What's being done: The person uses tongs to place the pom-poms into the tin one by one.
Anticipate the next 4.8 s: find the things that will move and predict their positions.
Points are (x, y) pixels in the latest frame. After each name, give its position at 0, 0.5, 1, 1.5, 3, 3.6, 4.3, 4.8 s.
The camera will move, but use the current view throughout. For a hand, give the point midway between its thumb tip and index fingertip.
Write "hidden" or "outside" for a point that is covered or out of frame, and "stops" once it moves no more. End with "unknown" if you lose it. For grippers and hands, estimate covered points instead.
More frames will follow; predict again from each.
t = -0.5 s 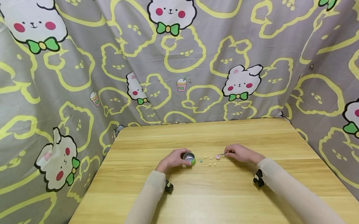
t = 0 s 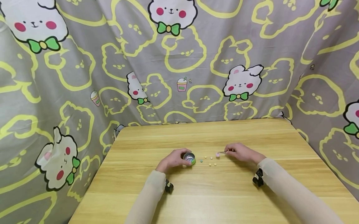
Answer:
metal tongs: (226, 152) (224, 149) (221, 146) (214, 145) (199, 151) (197, 153) (200, 152) (205, 151)
pink pom-pom: (218, 156) (217, 152) (213, 149) (206, 148) (192, 155) (191, 158) hidden hidden
right hand: (227, 154) (225, 151) (222, 148) (215, 147) (200, 153) (199, 155) (201, 155) (206, 153)

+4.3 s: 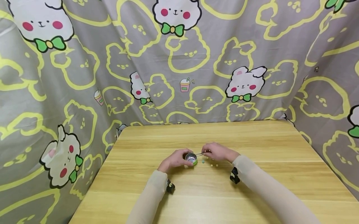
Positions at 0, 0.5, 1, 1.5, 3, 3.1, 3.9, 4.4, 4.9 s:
metal tongs: (203, 153) (207, 152) (218, 151) (222, 154) (221, 156) (221, 156) (223, 151) (220, 148) (214, 148)
small yellow pom-pom: (213, 158) (213, 158) (213, 158) (213, 158) (214, 159) (214, 158) (215, 152) (213, 150) (207, 150)
right hand: (203, 156) (208, 154) (219, 154) (223, 156) (222, 159) (222, 159) (224, 152) (222, 150) (215, 150)

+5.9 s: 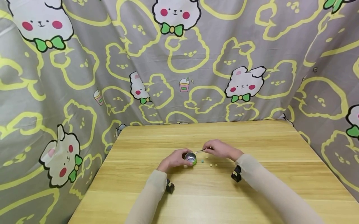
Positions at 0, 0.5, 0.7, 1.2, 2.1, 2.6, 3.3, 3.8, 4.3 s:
metal tongs: (203, 150) (201, 151) (200, 152) (199, 152) (215, 149) (222, 156) (223, 160) (224, 161) (224, 157)
right hand: (204, 152) (202, 153) (201, 154) (200, 154) (215, 152) (223, 159) (225, 163) (225, 164) (225, 161)

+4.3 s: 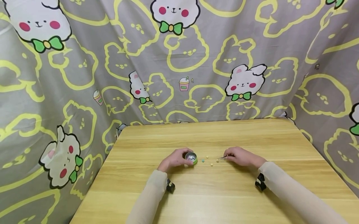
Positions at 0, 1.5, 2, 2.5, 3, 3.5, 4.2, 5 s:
metal tongs: (225, 157) (215, 147) (210, 147) (205, 147) (202, 148) (199, 149) (197, 151) (202, 152)
small yellow pom-pom: (218, 161) (208, 149) (203, 149) (199, 150) (195, 151) (192, 153) (191, 156) hidden
right hand: (226, 160) (215, 150) (210, 150) (206, 150) (202, 151) (200, 152) (199, 153) (203, 154)

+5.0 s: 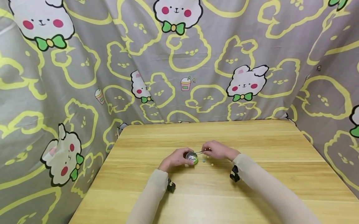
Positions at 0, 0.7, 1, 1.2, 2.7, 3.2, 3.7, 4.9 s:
metal tongs: (203, 152) (214, 153) (218, 154) (220, 155) (220, 160) (220, 162) (220, 162) (220, 155)
right hand: (204, 154) (215, 155) (219, 157) (221, 158) (221, 163) (221, 164) (221, 164) (221, 158)

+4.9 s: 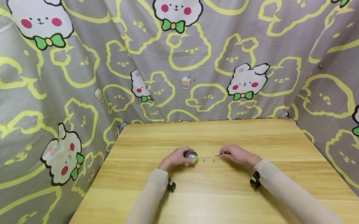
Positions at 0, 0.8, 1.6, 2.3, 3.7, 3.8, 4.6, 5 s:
metal tongs: (220, 154) (217, 149) (210, 147) (204, 148) (200, 151) (200, 150) (208, 149) (213, 149)
small yellow pom-pom: (214, 157) (210, 151) (203, 149) (197, 151) hidden hidden hidden hidden
right hand: (222, 157) (219, 151) (211, 149) (205, 150) (201, 154) (201, 153) (209, 152) (214, 151)

